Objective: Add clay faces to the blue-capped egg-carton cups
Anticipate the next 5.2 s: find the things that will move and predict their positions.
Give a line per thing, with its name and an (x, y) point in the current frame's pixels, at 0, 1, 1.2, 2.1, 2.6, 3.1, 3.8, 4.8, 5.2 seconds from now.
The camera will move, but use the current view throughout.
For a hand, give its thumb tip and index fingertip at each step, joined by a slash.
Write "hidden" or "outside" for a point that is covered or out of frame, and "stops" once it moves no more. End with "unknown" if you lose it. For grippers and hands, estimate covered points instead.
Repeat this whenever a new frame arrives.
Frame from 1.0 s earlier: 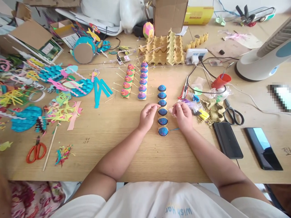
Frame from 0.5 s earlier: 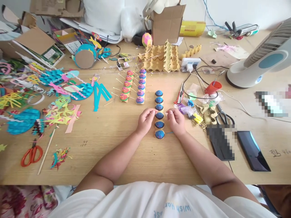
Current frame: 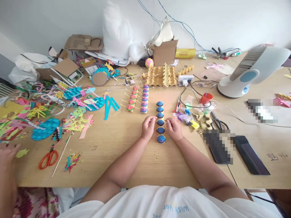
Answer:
left hand: (154, 117)/(156, 118) (157, 118)/(158, 119) (158, 119)/(158, 121) (159, 120)/(160, 121) (162, 123)/(160, 123) (161, 121)/(161, 122) (159, 121)/(161, 120) (157, 121)/(157, 118) (155, 118)/(156, 117)

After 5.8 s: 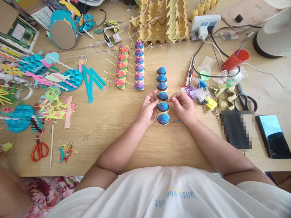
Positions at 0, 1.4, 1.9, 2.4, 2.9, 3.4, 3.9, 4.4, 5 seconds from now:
left hand: (159, 99)/(157, 92) (158, 99)/(155, 88) (158, 99)/(155, 88) (158, 99)/(156, 89) (158, 99)/(156, 89) (158, 99)/(156, 90) (159, 99)/(156, 89) (158, 99)/(155, 89) (156, 96)/(153, 87)
right hand: (171, 97)/(171, 100) (169, 101)/(172, 104) (167, 103)/(169, 106) (165, 106)/(163, 104) (162, 109)/(162, 103) (162, 109)/(163, 98) (163, 107)/(164, 100) (167, 101)/(166, 100) (167, 101)/(167, 98)

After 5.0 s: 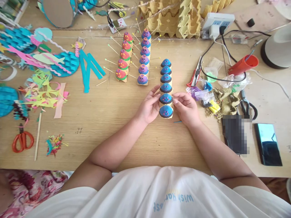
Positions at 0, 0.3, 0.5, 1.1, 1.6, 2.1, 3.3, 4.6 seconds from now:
egg-carton strip with blue clay caps: (166, 88) (170, 85) (170, 84) (167, 81) (166, 80) (166, 80) (169, 77) (166, 76)
thin blue sculpting tool: (177, 122) (177, 122) (177, 122) (180, 121) (194, 105) (184, 95) (191, 95) (188, 97)
left hand: (160, 94)/(158, 83) (164, 95)/(164, 86) (169, 97)/(165, 87) (163, 95)/(159, 90) (161, 92)/(159, 90) (162, 96)/(159, 92) (168, 95)/(166, 100) (165, 94)/(166, 97)
right hand: (173, 100)/(172, 96) (180, 94)/(181, 93) (181, 94)/(182, 93) (181, 121)/(180, 120) (185, 105)/(190, 104) (185, 93)/(186, 94) (180, 98)/(183, 101) (180, 97)/(182, 98)

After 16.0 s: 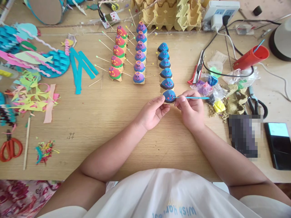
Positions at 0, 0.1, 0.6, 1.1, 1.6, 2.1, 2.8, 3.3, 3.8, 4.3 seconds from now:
egg-carton strip with blue clay caps: (166, 74) (166, 74) (166, 73) (167, 71) (172, 77) (175, 78) (168, 83) stops
thin blue sculpting tool: (193, 97) (193, 97) (197, 95) (200, 94) (195, 92) (193, 93) (187, 96) (188, 96) (190, 97) (189, 99)
left hand: (168, 94)/(167, 98) (167, 94)/(167, 98) (167, 94)/(165, 98) (169, 106)/(162, 89) (173, 110)/(168, 94) (170, 102)/(164, 93) (168, 95)/(159, 87) (164, 92)/(159, 88) stops
right hand: (180, 97)/(182, 99) (180, 97)/(181, 99) (187, 90)/(188, 96) (190, 88)/(191, 94) (187, 88)/(186, 92) (186, 89)/(185, 95) (179, 96)/(179, 99) (178, 96)/(178, 98) (178, 96)/(178, 99) (174, 99)/(175, 101)

